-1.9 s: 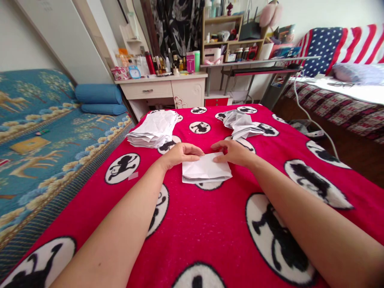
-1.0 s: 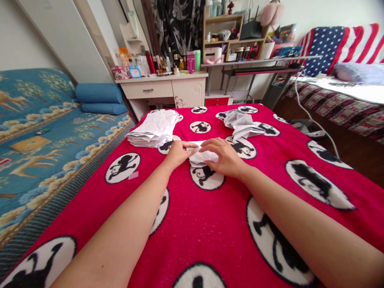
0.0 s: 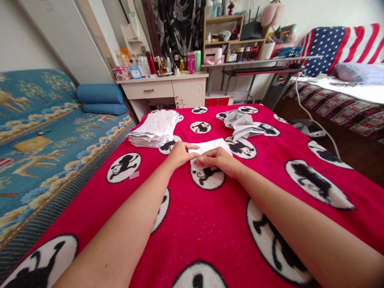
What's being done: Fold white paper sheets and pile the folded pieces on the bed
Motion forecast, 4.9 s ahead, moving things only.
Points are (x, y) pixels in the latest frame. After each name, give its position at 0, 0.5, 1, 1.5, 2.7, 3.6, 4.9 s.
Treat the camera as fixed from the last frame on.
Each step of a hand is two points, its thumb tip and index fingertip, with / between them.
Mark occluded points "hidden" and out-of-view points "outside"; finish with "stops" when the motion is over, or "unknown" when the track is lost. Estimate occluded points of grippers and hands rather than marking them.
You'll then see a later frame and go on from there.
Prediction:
white paper sheet: (210, 149) (206, 154) (206, 165) (206, 169) (209, 157) (206, 162) (206, 160)
left hand: (200, 155)/(199, 148) (197, 150)/(197, 146) (197, 149)/(200, 138) (197, 161)/(199, 155) (199, 162)/(193, 156) (200, 163)/(207, 159) (201, 162)/(201, 147)
right hand: (197, 161)/(197, 165) (213, 152)/(219, 158) (212, 153)/(211, 142) (216, 158)/(211, 154) (219, 148)/(220, 145) (219, 155)/(212, 156) (215, 161)/(218, 158)

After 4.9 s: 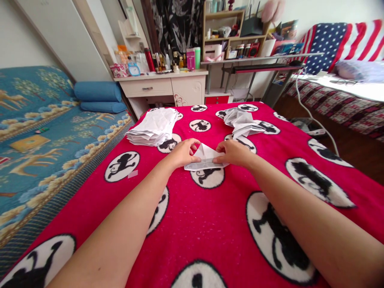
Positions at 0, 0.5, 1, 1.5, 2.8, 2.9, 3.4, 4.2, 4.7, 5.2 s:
white paper sheet: (205, 158) (202, 129) (210, 135) (208, 142) (205, 150) (205, 150) (206, 148) (204, 144) stops
left hand: (201, 161)/(201, 145) (204, 134)/(198, 132) (204, 140)/(193, 120) (196, 142)/(202, 140) (193, 150)/(192, 148) (191, 150)/(190, 147) (188, 147)/(187, 144) (204, 140)/(200, 146) (205, 142)/(205, 148) (204, 146)/(204, 149)
right hand: (215, 160)/(218, 156) (207, 138)/(209, 134) (227, 136)/(222, 136) (221, 139)/(218, 140) (217, 150)/(222, 153) (218, 151)/(222, 151) (218, 152)/(221, 152) (209, 142)/(212, 144) (203, 147)/(208, 146) (201, 152)/(207, 147)

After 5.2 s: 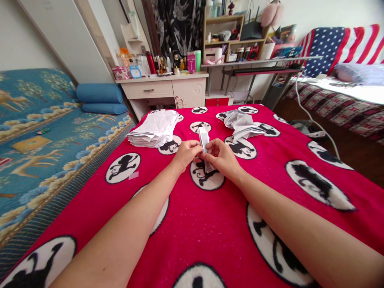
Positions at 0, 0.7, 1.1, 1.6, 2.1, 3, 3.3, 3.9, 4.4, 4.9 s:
white paper sheet: (205, 147) (209, 147) (206, 148) (208, 148) (214, 149) (208, 153) (209, 152) (207, 152) stops
left hand: (205, 148)/(204, 151) (204, 148)/(205, 152) (205, 149)/(202, 147) (198, 148)/(198, 139) (203, 154)/(211, 154) (207, 148)/(200, 156) (212, 153)/(207, 152) (207, 146)/(202, 154) (206, 143)/(204, 145) (209, 144)/(206, 145)
right hand: (202, 154)/(207, 149) (214, 150)/(213, 145) (212, 150)/(210, 145) (217, 149)/(216, 146) (217, 149)/(220, 149) (212, 143)/(210, 145) (213, 144)/(212, 146) stops

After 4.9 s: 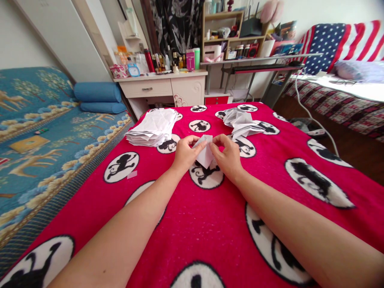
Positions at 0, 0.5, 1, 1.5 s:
left hand: (207, 142)/(205, 144) (206, 143)/(204, 147) stops

